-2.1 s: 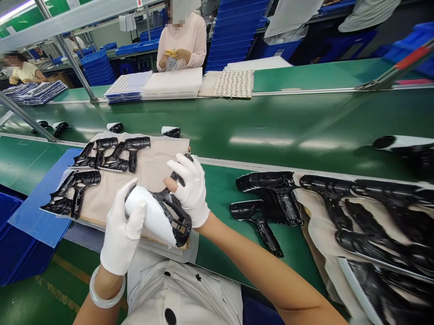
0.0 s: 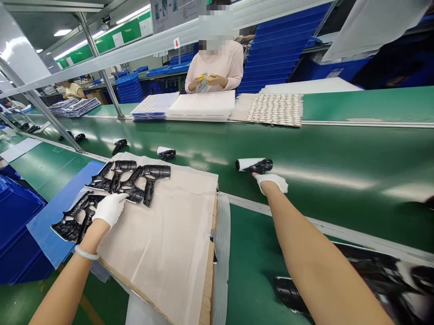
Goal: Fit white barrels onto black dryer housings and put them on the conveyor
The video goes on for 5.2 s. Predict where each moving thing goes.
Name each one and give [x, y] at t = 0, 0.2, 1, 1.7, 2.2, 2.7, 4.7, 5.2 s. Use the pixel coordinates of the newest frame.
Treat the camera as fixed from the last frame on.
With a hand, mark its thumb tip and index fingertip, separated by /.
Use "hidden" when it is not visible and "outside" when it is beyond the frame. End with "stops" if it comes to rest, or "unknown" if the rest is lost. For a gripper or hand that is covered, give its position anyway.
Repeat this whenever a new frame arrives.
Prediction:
white and black dryer housing: [255, 167] [252, 167] [174, 184] stops
black dryer half shell: [129, 190] [124, 187] [77, 238] [103, 314] outside outside [176, 322] [184, 304]
black dryer half shell: [152, 177] [152, 177] [157, 209] [134, 295] outside outside outside outside
left hand: [124, 200]/[128, 196] [112, 195]/[115, 194] [63, 236]/[72, 227] [93, 298]/[129, 260] outside/[113, 321] outside/[97, 294] outside/[141, 266] [138, 289]/[146, 253]
right hand: [247, 156]/[254, 171] [239, 151]/[241, 167] [168, 219]/[159, 206] [152, 304]/[144, 279] outside outside unknown

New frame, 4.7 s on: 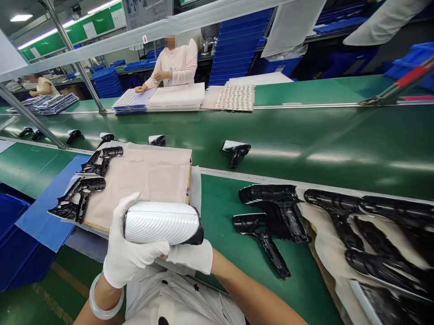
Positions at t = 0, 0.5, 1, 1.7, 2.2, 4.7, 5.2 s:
black dryer half shell: [163, 214] [167, 208] [165, 211] [167, 218] [166, 221] [151, 144] [151, 144]
black dryer half shell: [164, 230] [167, 227] [163, 228] [161, 232] [159, 235] [162, 146] [162, 146]
black dryer half shell: [66, 206] [66, 206] [66, 206] [66, 206] [66, 206] hidden [94, 204]
black dryer half shell: [88, 190] [88, 190] [88, 190] [88, 190] [88, 190] [93, 186] [139, 209]
left hand: [171, 240]/[139, 197] [138, 206]/[141, 188] [167, 223]/[144, 188] [175, 243]/[145, 188] [173, 248]/[143, 190] unknown

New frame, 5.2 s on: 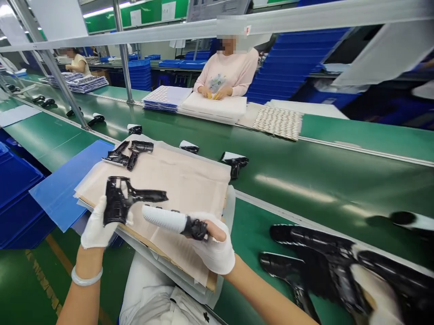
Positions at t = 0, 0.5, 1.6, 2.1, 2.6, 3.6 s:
black dryer half shell: [124, 200] [162, 228] hidden [164, 225] [177, 228] [213, 228]
black dryer half shell: [176, 222] [176, 223] [188, 225] [182, 230] [185, 231] [211, 242]
left hand: [108, 194]/[119, 187] [159, 206]/[173, 200] unknown
right hand: [194, 226]/[190, 225] [193, 228]/[189, 211] [194, 230]/[192, 214] [195, 234]/[188, 213] [184, 237]/[189, 241] [222, 288]/[199, 283]

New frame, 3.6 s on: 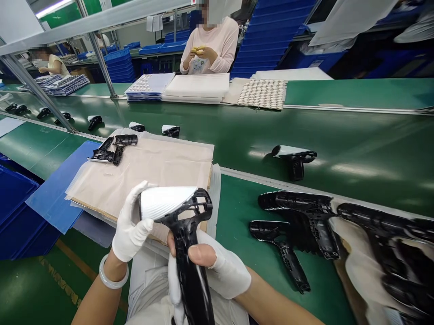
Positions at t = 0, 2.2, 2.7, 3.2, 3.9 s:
black dryer half shell: [174, 200] [192, 214] [194, 217] [194, 221] [192, 226]
black dryer half shell: [180, 215] [192, 233] [195, 239] [195, 244] [186, 241]
left hand: [151, 217]/[146, 184] [183, 236]/[152, 189] [149, 214]/[147, 186] [173, 232]/[148, 189] [193, 249]/[155, 188]

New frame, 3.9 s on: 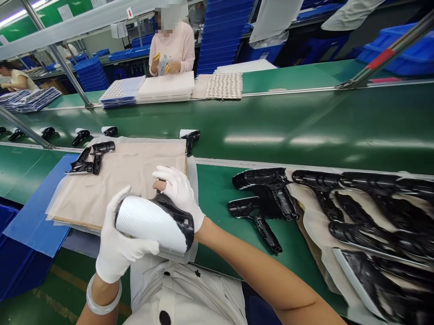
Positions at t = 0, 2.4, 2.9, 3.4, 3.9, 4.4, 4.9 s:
black dryer half shell: [157, 217] [162, 131] stops
black dryer half shell: [152, 231] [163, 133] stops
black dryer half shell: [81, 163] [75, 166] [59, 196] [90, 203] [132, 212] [131, 204] [125, 221]
black dryer half shell: [100, 151] [91, 147] [89, 146] [128, 190] [139, 203] [136, 203] [135, 218]
left hand: [164, 238]/[128, 190] [70, 166]/[70, 167] [53, 200]/[57, 192] unknown
right hand: [158, 182]/[149, 190] [117, 148]/[116, 143] [120, 163]/[115, 160] [158, 193]/[150, 184] [163, 201]/[152, 195] [149, 212]/[158, 210] [149, 211]/[152, 246]

